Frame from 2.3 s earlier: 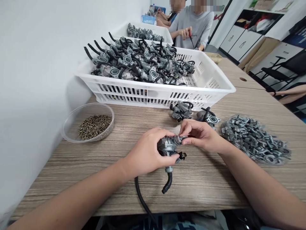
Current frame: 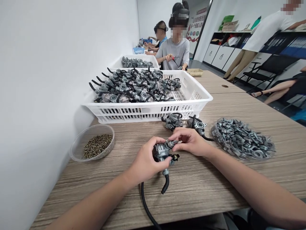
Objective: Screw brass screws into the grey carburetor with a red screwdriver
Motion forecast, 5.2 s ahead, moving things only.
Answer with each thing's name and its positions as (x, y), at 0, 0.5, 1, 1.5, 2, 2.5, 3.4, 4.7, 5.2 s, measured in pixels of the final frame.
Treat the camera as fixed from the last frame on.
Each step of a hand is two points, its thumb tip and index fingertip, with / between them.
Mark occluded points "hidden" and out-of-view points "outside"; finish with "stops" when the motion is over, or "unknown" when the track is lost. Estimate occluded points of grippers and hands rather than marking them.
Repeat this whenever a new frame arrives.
red screwdriver: hidden hidden hidden hidden hidden (186, 142) (186, 142) (187, 144) (193, 127)
left hand: (170, 159)/(166, 143) (169, 158)/(165, 143) (169, 158)/(164, 143) (169, 159)/(164, 144) (169, 159)/(165, 144) (169, 159)/(165, 145) (167, 151)/(165, 143) (168, 150)/(166, 143) (166, 153)/(166, 145)
right hand: (172, 152)/(169, 141) (172, 151)/(170, 139) (171, 151)/(169, 140) (171, 150)/(169, 141) (171, 150)/(168, 141) (173, 151)/(168, 143) (171, 151)/(169, 145) (185, 153)/(175, 137) (189, 130)/(184, 129)

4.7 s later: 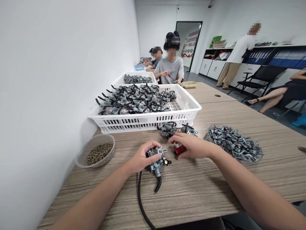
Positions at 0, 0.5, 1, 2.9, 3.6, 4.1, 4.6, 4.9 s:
red screwdriver: (180, 150) (182, 133) (173, 132) (168, 138) (169, 136) (162, 133) stops
right hand: (179, 159)/(170, 145) (180, 136)/(176, 136) (180, 124)/(178, 134) (171, 138)/(169, 149) (177, 133)/(166, 138) (169, 133)/(167, 142) stops

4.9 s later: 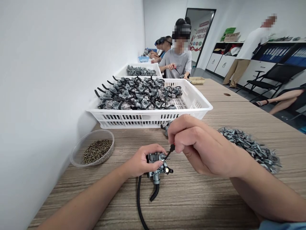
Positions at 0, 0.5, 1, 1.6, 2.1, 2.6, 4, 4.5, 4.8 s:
red screwdriver: (175, 144) (181, 144) (178, 145) (176, 146) (177, 147) (176, 159) (191, 155) (190, 146) (194, 155)
right hand: (182, 143)/(179, 155) (186, 142)/(184, 157) (183, 143)/(186, 160) (181, 145)/(184, 160) (182, 146)/(182, 160) (177, 172)/(179, 174) (189, 156)/(187, 159) (181, 155)/(190, 149) (189, 158)/(191, 159)

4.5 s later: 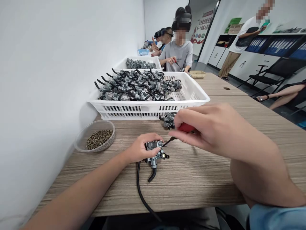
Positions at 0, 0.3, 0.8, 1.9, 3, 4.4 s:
red screwdriver: (184, 129) (186, 136) (187, 132) (184, 136) (186, 137) (185, 125)
left hand: (160, 148)/(164, 143) (160, 148)/(164, 143) (161, 148)/(166, 143) (161, 149)/(156, 142) stops
right hand: (174, 136)/(183, 132) (181, 138)/(184, 141) (176, 136)/(186, 133) (180, 140)/(183, 139) (184, 140)/(183, 141) (177, 132)/(183, 125)

